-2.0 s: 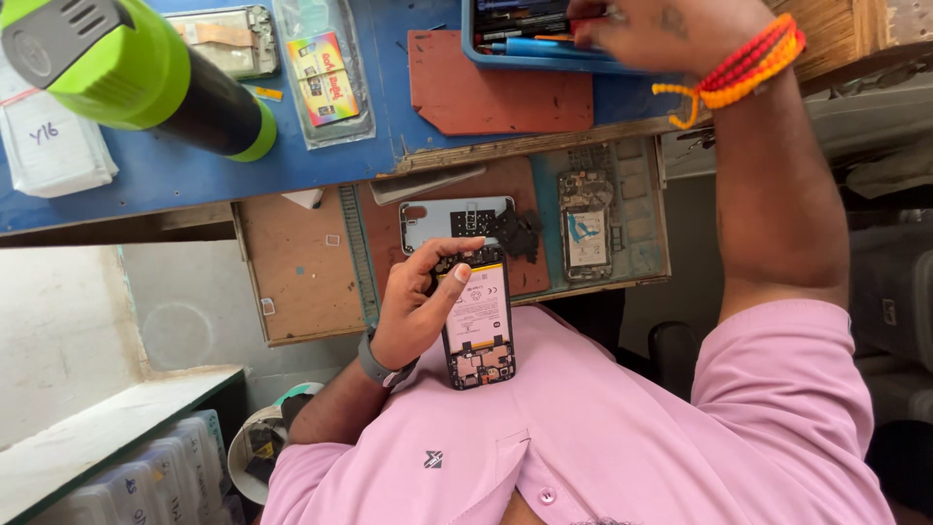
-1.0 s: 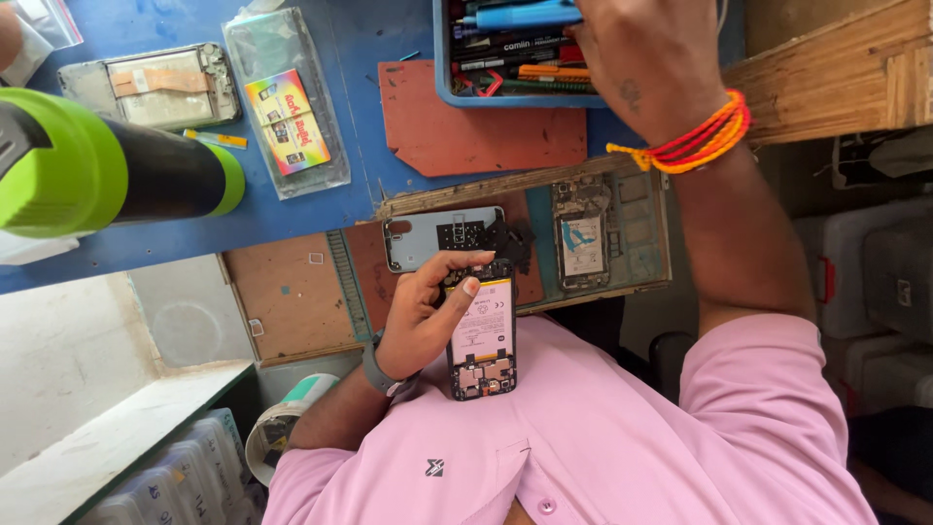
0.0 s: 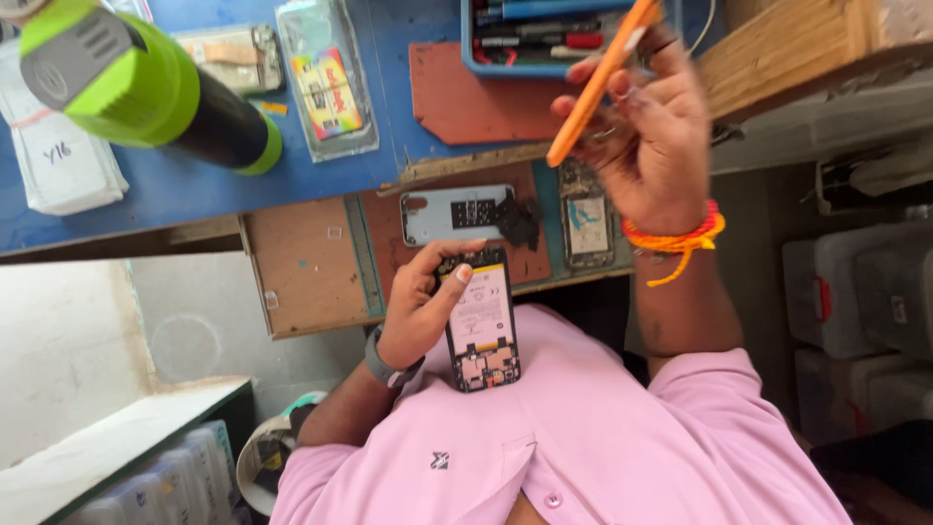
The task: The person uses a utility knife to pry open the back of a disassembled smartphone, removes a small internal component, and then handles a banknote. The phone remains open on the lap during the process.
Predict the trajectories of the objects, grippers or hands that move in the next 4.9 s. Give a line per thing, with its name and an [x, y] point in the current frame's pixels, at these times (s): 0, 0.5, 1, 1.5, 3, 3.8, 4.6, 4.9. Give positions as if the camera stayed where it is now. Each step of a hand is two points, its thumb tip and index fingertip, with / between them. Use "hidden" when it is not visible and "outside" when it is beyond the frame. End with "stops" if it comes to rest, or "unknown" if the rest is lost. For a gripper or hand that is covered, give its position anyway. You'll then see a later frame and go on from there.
opened smartphone with exposed battery: [481, 319] [484, 331] [493, 337] [493, 343] [494, 330] stops
orange utility knife: [601, 79] [561, 150] [541, 202] [518, 242] [656, 290] [630, 334] [619, 255] [670, 287]
left hand: [466, 271]/[479, 247] [471, 277]/[487, 257] [517, 296]/[505, 278] [505, 296]/[501, 291] [486, 286]/[492, 260] [489, 291]/[489, 260] [493, 292]/[496, 260] [499, 294]/[494, 248]
right hand: [635, 75]/[638, 19] [621, 121]/[583, 114] [575, 174]/[561, 138] [538, 203]/[531, 199] [577, 277]/[610, 263] [554, 297]/[597, 287] [577, 259]/[594, 253] [588, 265]/[627, 250]

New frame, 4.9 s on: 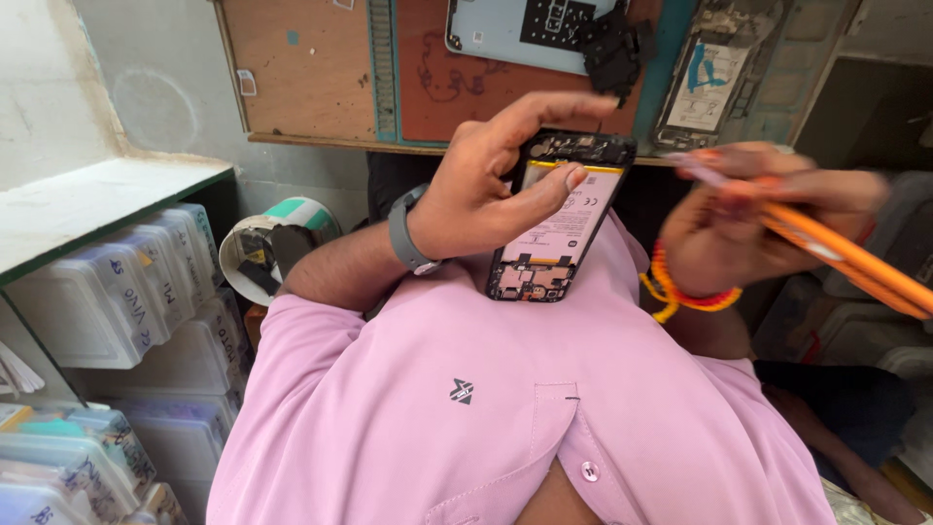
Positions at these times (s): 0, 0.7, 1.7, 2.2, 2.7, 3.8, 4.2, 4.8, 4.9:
opened smartphone with exposed battery: [555, 219] [544, 247] [544, 247] [546, 245] [549, 236] [544, 237] [551, 241] [547, 250] [547, 250]
orange utility knife: [831, 245] [726, 87] [694, 71] [674, 71] [744, 45] [785, 174] [788, 276] [732, 127] [726, 120]
small circuit board: [586, 149] [619, 189] [622, 193] [624, 195] [622, 175] [594, 199] [599, 207] [600, 216] [600, 216]
left hand: [573, 174]/[590, 109] [605, 214]/[596, 195] [611, 212]/[599, 206] [610, 204]/[602, 198] [622, 191]/[629, 184] [551, 172]/[599, 139] [554, 186]/[597, 140] [557, 191]/[585, 186] [556, 191]/[588, 181]
right hand: [716, 173]/[781, 168] [670, 124]/[739, 56] [642, 115]/[685, 53] [624, 119]/[662, 55] [720, 46]/[755, 14] [708, 196]/[757, 171] [666, 224]/[680, 188] [685, 163]/[714, 127] [679, 157]/[706, 127]

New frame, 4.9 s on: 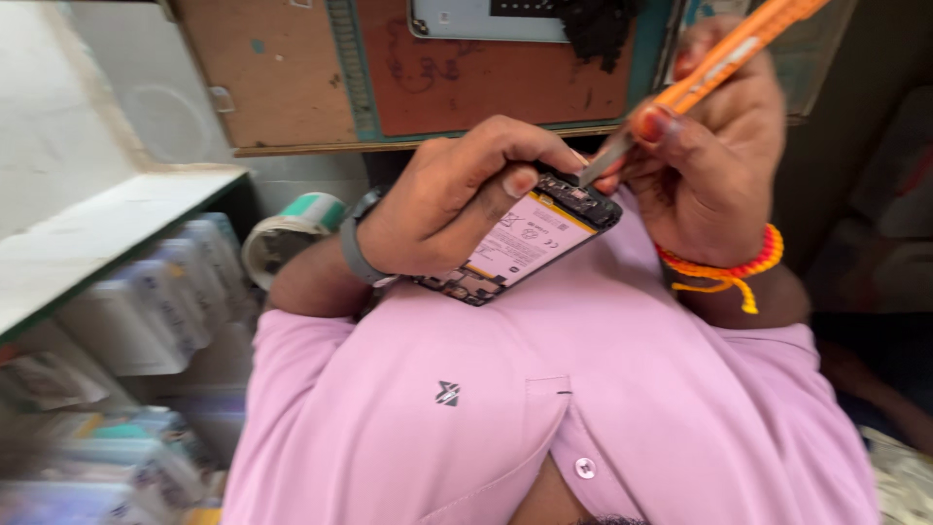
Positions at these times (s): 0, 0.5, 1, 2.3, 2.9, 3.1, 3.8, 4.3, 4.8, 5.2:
opened smartphone with exposed battery: [523, 238] [512, 241] [509, 246] [505, 250] [508, 253] [509, 251] stops
orange utility knife: [717, 69] [687, 53] [781, 87] [775, 196] [693, 106] [681, 105] [756, 255] [746, 274] [774, 217] [742, 97]
small circuit board: [577, 195] [568, 195] [562, 195] [556, 203] [558, 207] [560, 206] [561, 192] stops
left hand: [527, 174]/[560, 158] [513, 185]/[537, 171] [522, 189]/[525, 178] [519, 209]/[509, 182] [525, 213]/[515, 187] [527, 214]/[516, 186] [531, 204]/[514, 176] [530, 203]/[519, 177] [532, 200]/[521, 175] [526, 201]/[519, 185]
right hand: [665, 119]/[698, 78] [639, 107]/[662, 60] [694, 127]/[752, 63] [684, 190]/[774, 169] [650, 138]/[681, 96] [655, 137]/[682, 95] [641, 211]/[698, 196] [633, 212]/[670, 194] [685, 179]/[797, 159] [683, 129]/[701, 109]

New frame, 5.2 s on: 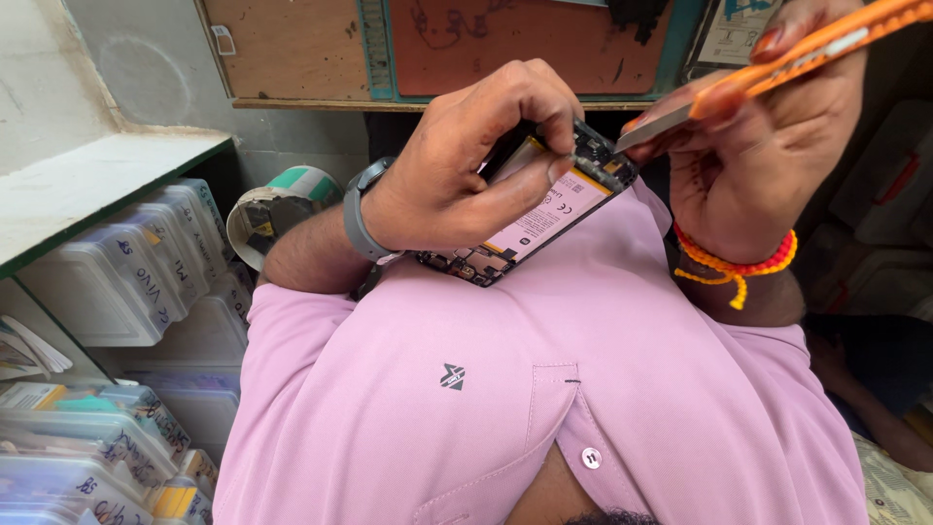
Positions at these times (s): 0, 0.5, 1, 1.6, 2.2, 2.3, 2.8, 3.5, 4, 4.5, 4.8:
opened smartphone with exposed battery: [534, 209] [537, 217] [532, 212] [535, 214] [527, 202] [525, 200] [526, 197] [525, 195] [524, 195] [520, 189] [491, 172]
orange utility knife: [787, 66] [652, 328] [628, 332] [622, 328] [771, 266] [798, 224] [795, 144] [795, 134] [795, 133] [803, 129] [855, 89]
small circuit board: [598, 153] [587, 188] [590, 196] [582, 190] [598, 163] [593, 155] [594, 141] [595, 136] [592, 137] [592, 125] [659, 40]
left hand: [554, 165]/[553, 143] [545, 181]/[554, 156] [555, 173]/[575, 142] [555, 182]/[581, 150] [554, 166]/[542, 159] [552, 161]/[540, 162] [542, 144]/[542, 154] [540, 138]/[546, 153] [535, 136]/[545, 151] [536, 143]/[554, 104] [485, 152]/[492, 72]
right hand: [722, 97]/[739, 80] [593, 210]/[616, 211] [606, 230]/[627, 242] [591, 217]/[608, 237] [608, 189]/[649, 174] [613, 186]/[650, 159] [636, 167]/[642, 143] [644, 161]/[646, 135] [645, 163]/[644, 137] [631, 147]/[646, 130] [689, 74]/[715, 49]

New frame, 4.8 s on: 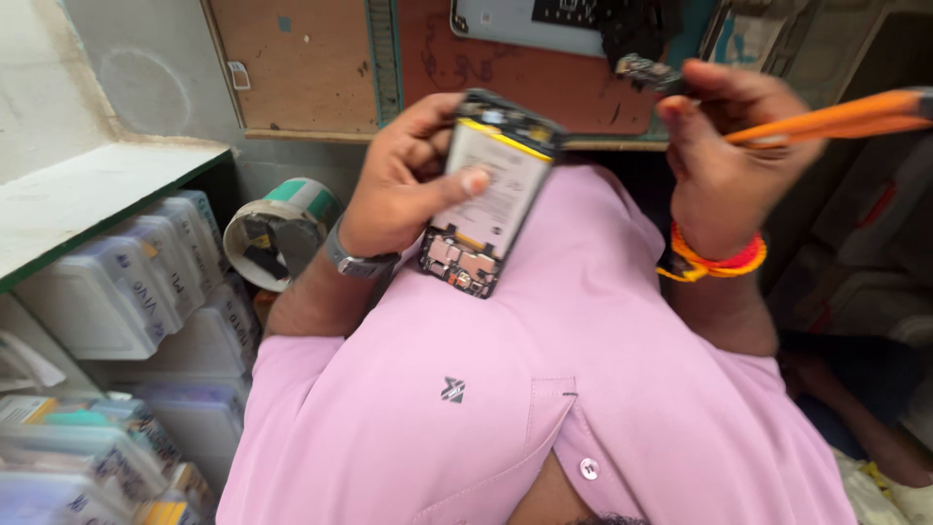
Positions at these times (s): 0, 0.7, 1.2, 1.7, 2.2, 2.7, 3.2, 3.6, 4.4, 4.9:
opened smartphone with exposed battery: [490, 194] [504, 136] [600, 144] [611, 177] [623, 201] [605, 199] [574, 188] [579, 186] [597, 212] [594, 207]
orange utility knife: [831, 121] [631, 80] [752, 145] [747, 185] [758, 226] [743, 224] [589, 29] [618, 32] stops
small circuit board: [649, 73] [587, 65] hidden hidden hidden [568, 66] stops
left hand: [485, 176]/[491, 99] [485, 112]/[473, 34] [602, 136]/outside [576, 129]/[563, 91] [573, 131]/[562, 103] [589, 142]/[622, 102] [559, 113]/[579, 72] [550, 110]/[644, 65] [629, 147]/[710, 88] [624, 140]/[700, 86]
right hand: [677, 100]/[701, 78] [604, 77]/[616, 46] [654, 134]/[660, 66] [659, 171]/[653, 116] [661, 205]/[671, 148] [648, 208]/[652, 156] [606, 82]/[619, 15] outside unknown

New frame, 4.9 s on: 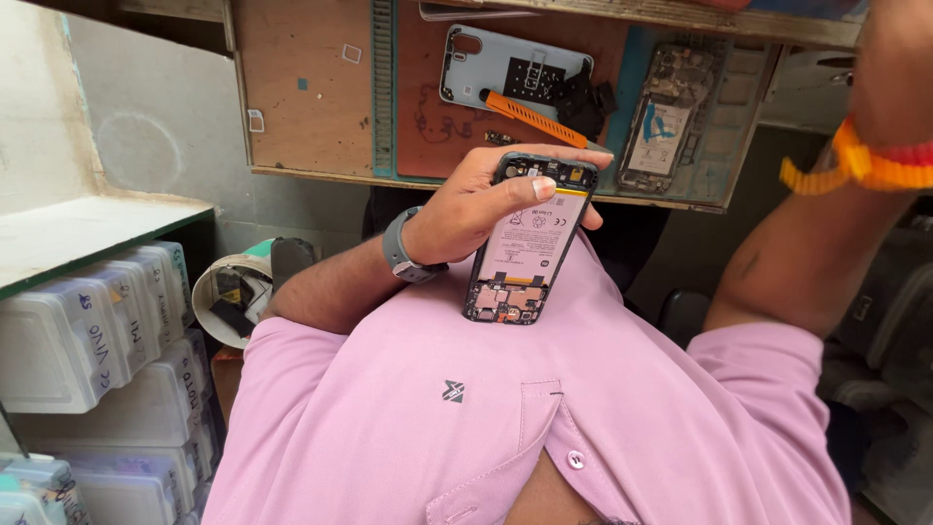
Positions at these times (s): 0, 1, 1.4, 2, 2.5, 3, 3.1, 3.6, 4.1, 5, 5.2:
opened smartphone with exposed battery: [529, 239] [539, 246] stops
small white-tipped brush: hidden [615, 133] [592, 184] [611, 132] [590, 173] [598, 190] [617, 159] [611, 135] [604, 159] [604, 153] [618, 144]
left hand: [546, 187]/[598, 156] [562, 192]/[603, 168] [564, 191]/[605, 166] [573, 194]/[608, 173] [565, 187]/[608, 151] [565, 192]/[606, 153] [565, 191]/[606, 153] [574, 199]/[611, 163] [570, 196]/[610, 156] [568, 195]/[602, 156] [566, 193]/[601, 151]
right hand: [847, 7]/[865, 2] [627, 166]/[620, 157] [633, 168]/[615, 155] [624, 157]/[608, 147] [626, 166]/[612, 157] [644, 187]/[626, 177] [645, 184]/[627, 170] [627, 166]/[612, 147] [635, 163]/[625, 157] [622, 162]/[612, 158] [609, 144]/[604, 138]

